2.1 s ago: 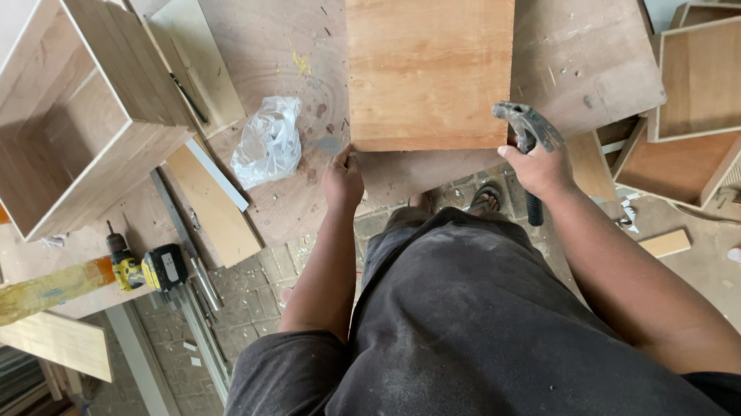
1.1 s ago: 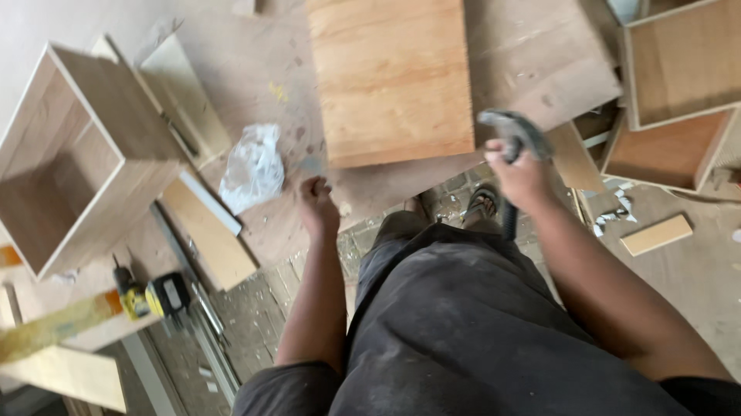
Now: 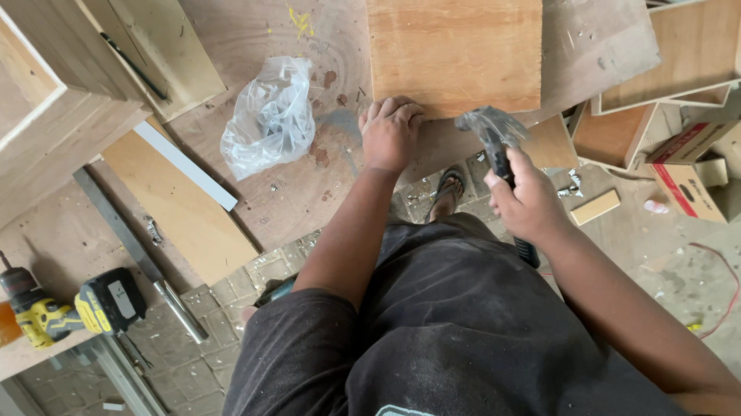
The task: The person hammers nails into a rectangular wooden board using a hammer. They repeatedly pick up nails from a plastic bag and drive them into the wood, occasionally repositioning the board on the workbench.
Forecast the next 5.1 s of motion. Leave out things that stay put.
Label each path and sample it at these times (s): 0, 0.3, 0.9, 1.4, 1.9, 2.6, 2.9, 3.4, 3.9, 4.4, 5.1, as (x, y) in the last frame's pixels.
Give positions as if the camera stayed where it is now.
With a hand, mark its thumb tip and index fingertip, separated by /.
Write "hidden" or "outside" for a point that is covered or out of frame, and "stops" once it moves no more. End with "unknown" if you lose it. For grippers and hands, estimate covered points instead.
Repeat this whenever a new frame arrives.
claw hammer with black handle: (500, 164) (466, 146) (460, 138) (455, 136) (452, 143) (453, 141) (450, 135) (490, 146) (477, 147) (463, 146) (500, 147)
left hand: (420, 118)/(419, 115) (422, 115)/(418, 114) (421, 118)/(419, 114) (415, 128)/(405, 102) (416, 124)/(403, 99) (400, 124)/(400, 97) (394, 119)/(396, 98) (293, 143)/(280, 130) (299, 158)/(285, 138) (291, 153)/(283, 152) (337, 98)/(338, 99)
right hand: (492, 176)/(492, 166) (463, 155)/(462, 115) (458, 152)/(459, 115) (455, 148)/(452, 113) (451, 153)/(452, 120) (450, 151)/(447, 121) (447, 149)/(443, 118) (489, 162)/(497, 121) (478, 164)/(480, 124) (466, 162)/(465, 124) (499, 166)/(506, 126)

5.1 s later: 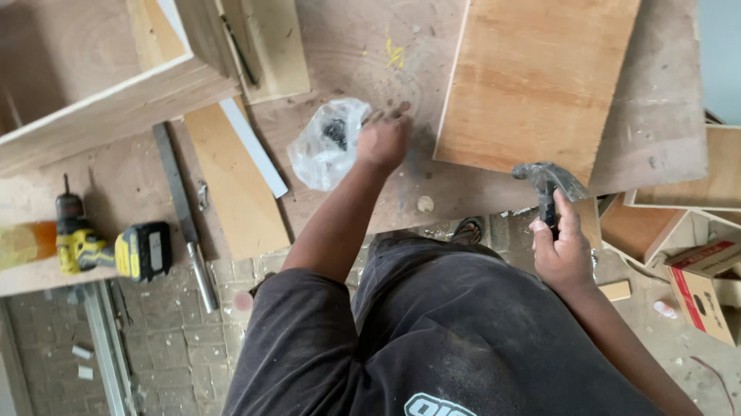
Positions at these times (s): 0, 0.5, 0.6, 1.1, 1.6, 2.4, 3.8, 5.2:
claw hammer with black handle: (549, 210) (595, 229) (600, 231) (623, 253) (614, 230) (605, 217) (596, 210) (577, 206)
left hand: (408, 126)/(408, 127) (441, 141)/(439, 135) (477, 154)/(482, 152) (544, 171)/(549, 168) (543, 180)/(541, 174) (551, 177)/(554, 174) (547, 185)/(552, 157) (537, 178)/(541, 159)
right hand: (544, 227)/(560, 193) (586, 237)/(612, 208) (589, 241)/(616, 213) (611, 267)/(639, 241) (607, 248)/(626, 218) (596, 231)/(618, 199) (586, 222)/(607, 195) (573, 221)/(587, 196)

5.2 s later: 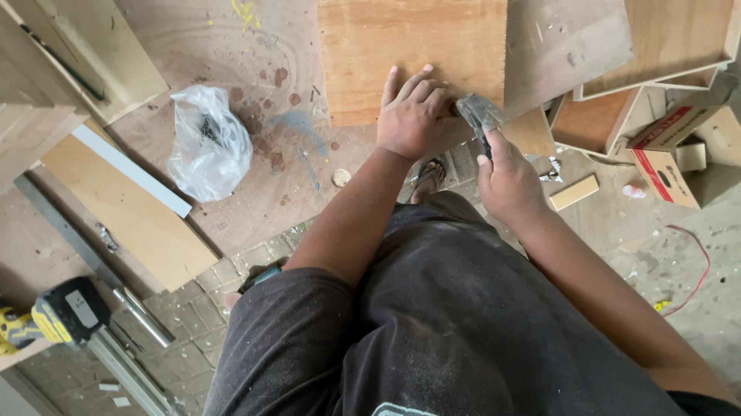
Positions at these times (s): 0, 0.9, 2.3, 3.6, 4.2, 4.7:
claw hammer with black handle: (486, 141) (524, 158) (582, 182) (565, 145) (548, 136) (565, 131)
left hand: (447, 116)/(445, 94) (314, 104)/(306, 95) (501, 101)/(509, 96) (495, 108)/(502, 86) (512, 110)/(502, 80) (493, 120)/(503, 74)
right hand: (487, 159)/(493, 128) (517, 174)/(536, 135) (573, 197)/(596, 164) (558, 161)/(570, 122) (542, 154)/(554, 117) (555, 152)/(578, 115)

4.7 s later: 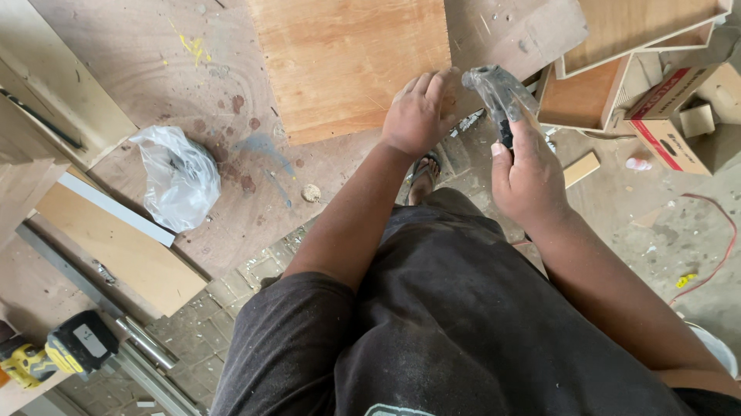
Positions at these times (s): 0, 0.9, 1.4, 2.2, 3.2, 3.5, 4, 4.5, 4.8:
claw hammer with black handle: (505, 127) (492, 127) (500, 130) (502, 130) (481, 94) (431, 139) (504, 37) outside outside
rectangular plywood board: (352, 55) (352, 55) (352, 55) (352, 55) outside outside outside outside outside
left hand: (450, 118)/(451, 72) (463, 115)/(450, 69) (450, 107)/(452, 67) (443, 106)/(442, 53) (296, 86)/(265, 74) (269, 40)/(250, 44) (304, 148)/(248, 113) (316, 176)/(279, 165) (241, 157)/(203, 158)
right hand: (500, 148)/(513, 110) (493, 145)/(492, 105) (493, 148)/(496, 112) (494, 147)/(495, 115) (464, 101)/(469, 89) (411, 147)/(419, 145) (470, 36)/(478, 37) outside outside

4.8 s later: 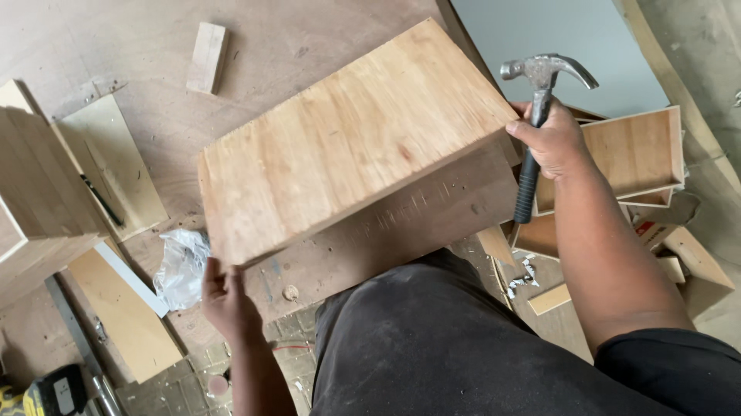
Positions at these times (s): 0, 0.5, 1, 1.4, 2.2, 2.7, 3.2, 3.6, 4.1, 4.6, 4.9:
claw hammer with black handle: (537, 120) (516, 144) (506, 156) (503, 168) (514, 184) (512, 193) (455, 184) (383, 207) (385, 204) (378, 205) (378, 204)
rectangular plywood board: (353, 144) (338, 146) (315, 148) (318, 149) (350, 154) (355, 157) (342, 163) (342, 161) (345, 165) (341, 170) (349, 159)
left hand: (236, 267)/(209, 261) (207, 250)/(214, 242) (254, 228)/(267, 228) (268, 226)/(283, 230) (300, 232)/(314, 230) (307, 231)/(319, 234) (311, 234)/(323, 237) (308, 234)/(320, 238) (308, 237)/(323, 245) (300, 241)/(307, 244) (259, 257)/(251, 253)
right hand: (502, 122)/(520, 117) (490, 137)/(509, 138) (482, 151)/(497, 146) (481, 165)/(494, 160) (490, 177)/(505, 179) (485, 181)/(505, 183) (436, 199)/(449, 177) (375, 221)/(381, 192) (370, 224)/(386, 188) (370, 223)/(370, 185) (369, 222)/(375, 183)

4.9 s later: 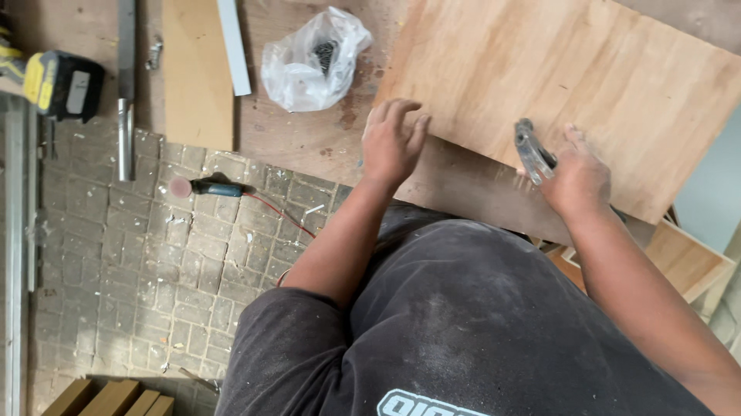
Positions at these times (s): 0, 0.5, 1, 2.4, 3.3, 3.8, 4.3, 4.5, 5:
claw hammer with black handle: (545, 161) (577, 160) (652, 219) (535, 146) (531, 150) (529, 150) (563, 171) (544, 200) (494, 217)
rectangular plywood board: (560, 95) (564, 85) (552, 88) (549, 75) (550, 92) (551, 82) stops
left hand: (427, 120)/(419, 109) (366, 87)/(365, 94) (396, 118)/(377, 86) (430, 101)/(433, 105) (437, 111)/(435, 134) (376, 94)/(371, 97) (315, 67)/(315, 69) (304, 56)/(309, 64) (317, 66)/(316, 62)
right hand: (523, 170)/(559, 140) (555, 157)/(578, 143) (640, 199)/(644, 210) (516, 155)/(542, 138) (515, 161)/(538, 142) (514, 161)/(537, 135) (539, 162)/(563, 148) (522, 186)/(532, 180) (474, 203)/(484, 202)

